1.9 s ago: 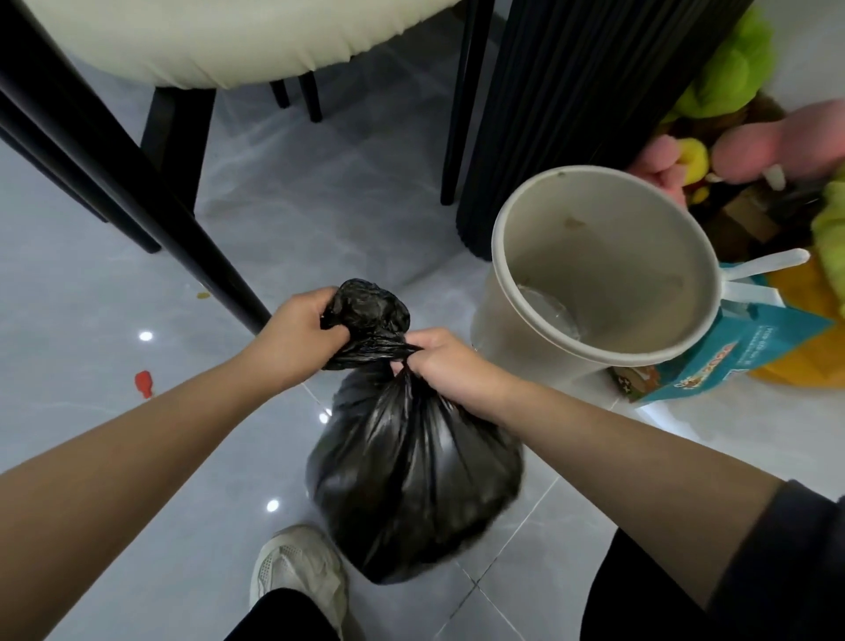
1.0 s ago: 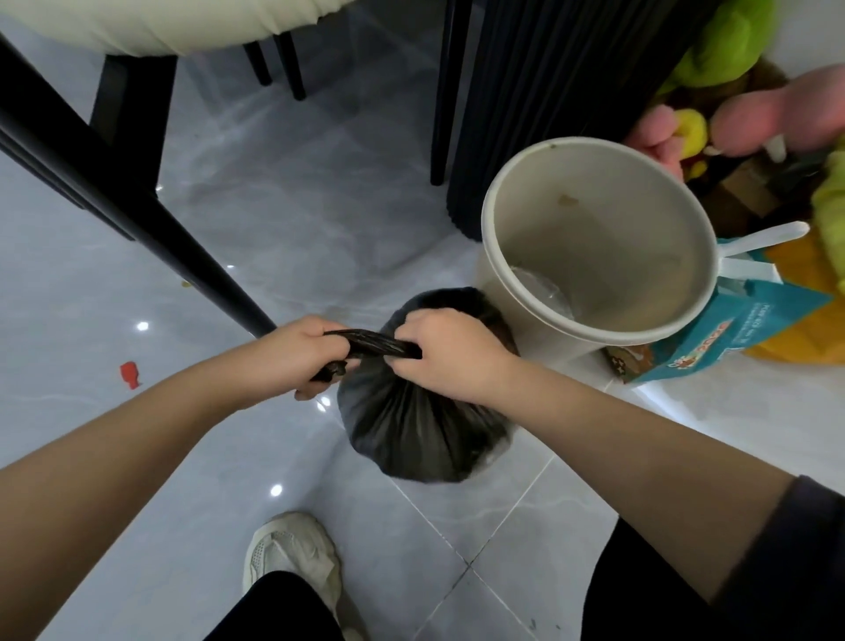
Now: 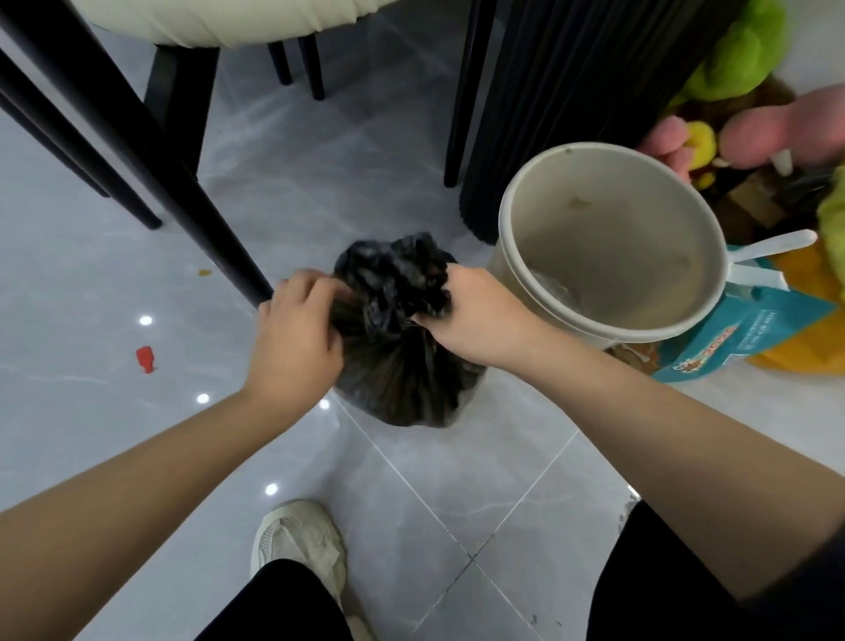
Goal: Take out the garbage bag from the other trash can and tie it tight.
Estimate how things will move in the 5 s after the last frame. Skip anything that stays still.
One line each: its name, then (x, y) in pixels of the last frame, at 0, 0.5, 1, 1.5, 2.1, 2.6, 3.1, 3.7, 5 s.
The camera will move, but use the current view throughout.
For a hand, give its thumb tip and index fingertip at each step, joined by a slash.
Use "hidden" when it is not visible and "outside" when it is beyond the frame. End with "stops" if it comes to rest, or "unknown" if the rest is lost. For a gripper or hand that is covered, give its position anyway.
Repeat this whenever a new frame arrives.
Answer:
black garbage bag: (407, 350) (423, 366) (424, 358) (423, 365) (411, 364) (424, 367) (415, 372) (419, 386) (431, 403)
left hand: (330, 329)/(341, 294) (389, 341)/(357, 297) (374, 335)/(355, 298) (382, 343)/(370, 288) (366, 360)/(357, 295) (392, 368)/(366, 300) (360, 359)/(360, 303) (386, 337)/(385, 320) (381, 290)/(406, 255)
right hand: (413, 306)/(430, 315) (416, 291)/(420, 301) (432, 297)/(450, 312) (426, 297)/(440, 316) (419, 304)/(431, 307) (425, 310)/(453, 321) (415, 312)/(432, 329) (402, 294)/(416, 323) (412, 306)/(400, 325)

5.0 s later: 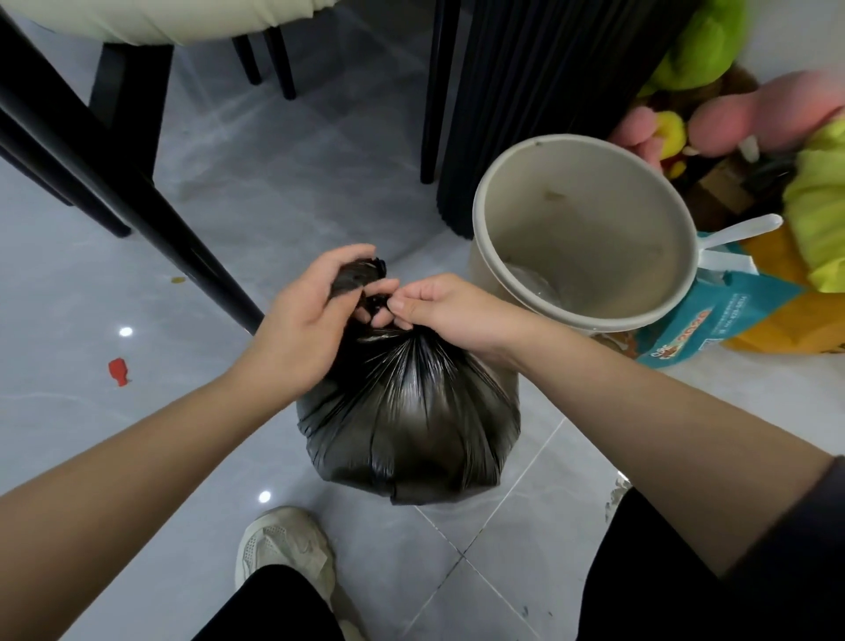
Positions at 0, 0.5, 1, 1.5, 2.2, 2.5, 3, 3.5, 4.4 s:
black garbage bag: (409, 403) (417, 396) (409, 373) (373, 345) (387, 390) (403, 406) (406, 375) (400, 339) (395, 351)
left hand: (354, 291)/(377, 254) (402, 338)/(396, 284) (368, 323)/(353, 351) (408, 374)/(397, 404) (403, 267)/(418, 286) (427, 283)/(432, 308) (404, 281)/(409, 270) (408, 271)/(404, 272) (398, 284)/(405, 276)
right hand: (387, 305)/(375, 325) (389, 334)/(408, 345) (387, 314)/(393, 314) (409, 315)/(404, 306) (408, 341)/(405, 350) (410, 330)/(407, 337) (430, 296)/(425, 291) (423, 273)/(420, 262) (408, 291)/(409, 303)

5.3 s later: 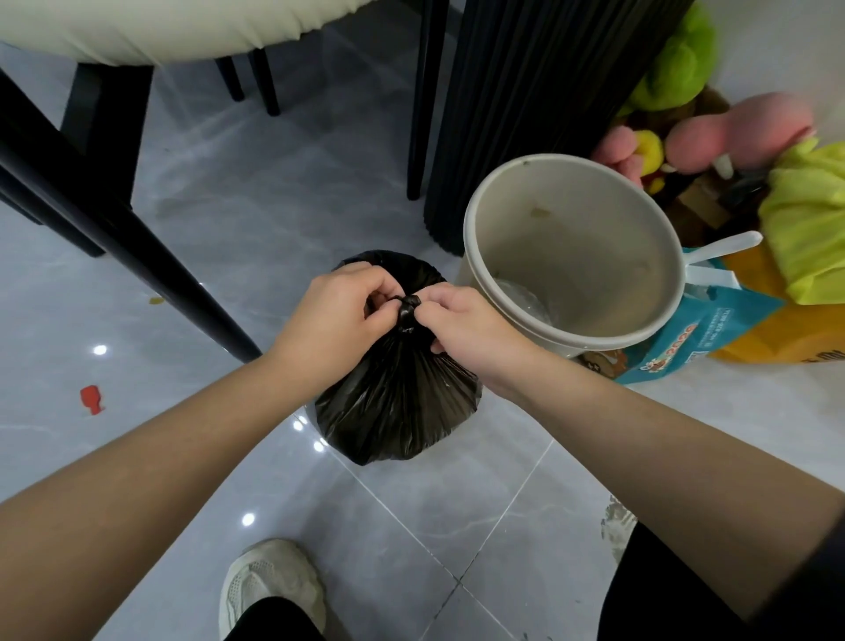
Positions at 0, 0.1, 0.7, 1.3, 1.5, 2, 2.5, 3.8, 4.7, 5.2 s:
black garbage bag: (396, 370) (395, 368) (395, 366) (376, 339) (358, 328) hidden hidden hidden hidden hidden
left hand: (395, 303)/(402, 304) (394, 301)/(407, 296) (401, 299)/(402, 303) (371, 275)/(378, 275) (378, 236)/(388, 236) unknown
right hand: (415, 312)/(407, 327) (414, 309)/(399, 319) (415, 294)/(404, 289) (384, 286)/(384, 281) (390, 282)/(393, 268) unknown

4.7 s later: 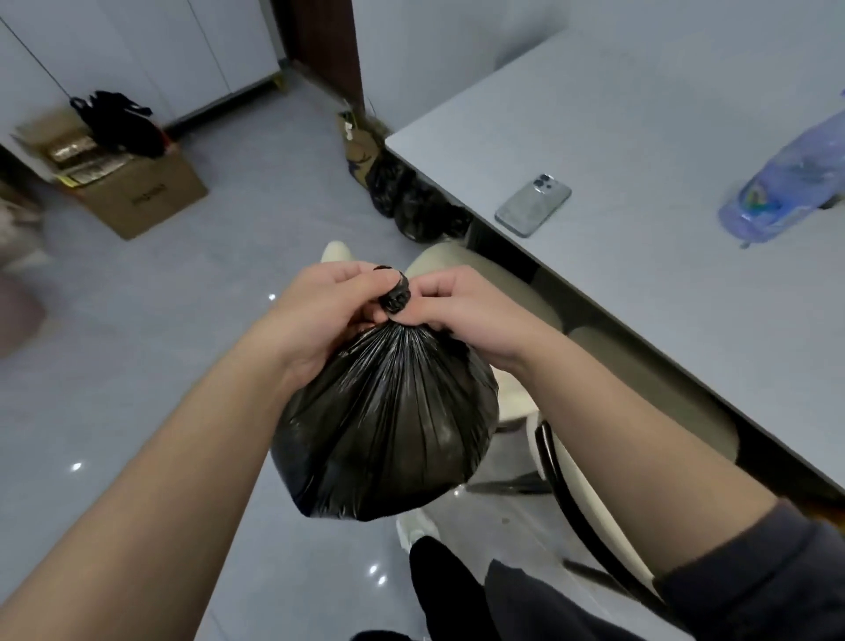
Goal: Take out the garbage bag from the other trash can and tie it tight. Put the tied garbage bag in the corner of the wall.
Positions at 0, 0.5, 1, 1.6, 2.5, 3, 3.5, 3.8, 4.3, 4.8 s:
black garbage bag: (389, 410) (234, 211) (194, 111) (270, 54) (369, 116) (379, 179) (365, 196) (371, 203) (377, 218) (383, 223)
left hand: (396, 275)/(402, 288) (252, 106)/(249, 112) (225, 51)/(219, 52) (295, 23)/(296, 31) (377, 104)/(382, 108) (376, 176)/(380, 169) (367, 185)/(349, 188) (362, 194)/(349, 201) (372, 191)/(365, 218) (378, 204)/(370, 220)
right hand: (397, 322)/(424, 325) (233, 128)/(262, 158) (211, 63)/(227, 87) (289, 43)/(289, 34) (376, 116)/(375, 113) (389, 176)/(388, 175) (373, 192)/(370, 196) (379, 199)/(378, 200) (409, 223)/(411, 230) (406, 227)/(414, 240)

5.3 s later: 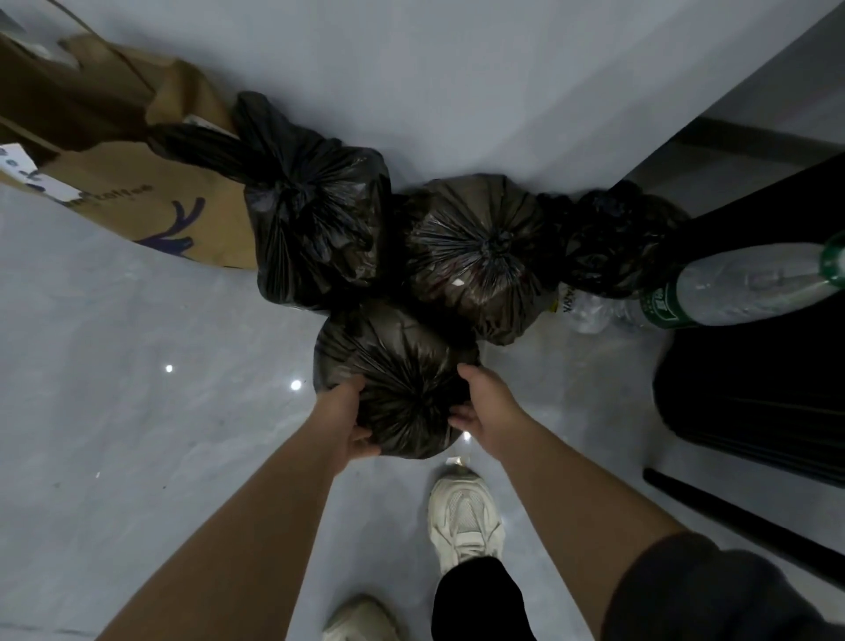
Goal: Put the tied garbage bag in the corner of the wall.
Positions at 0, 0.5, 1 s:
left hand: (367, 382)/(363, 394) (373, 386)/(352, 385) (366, 410)/(326, 380)
right hand: (456, 367)/(459, 368) (439, 381)/(461, 367) (452, 412)/(484, 387)

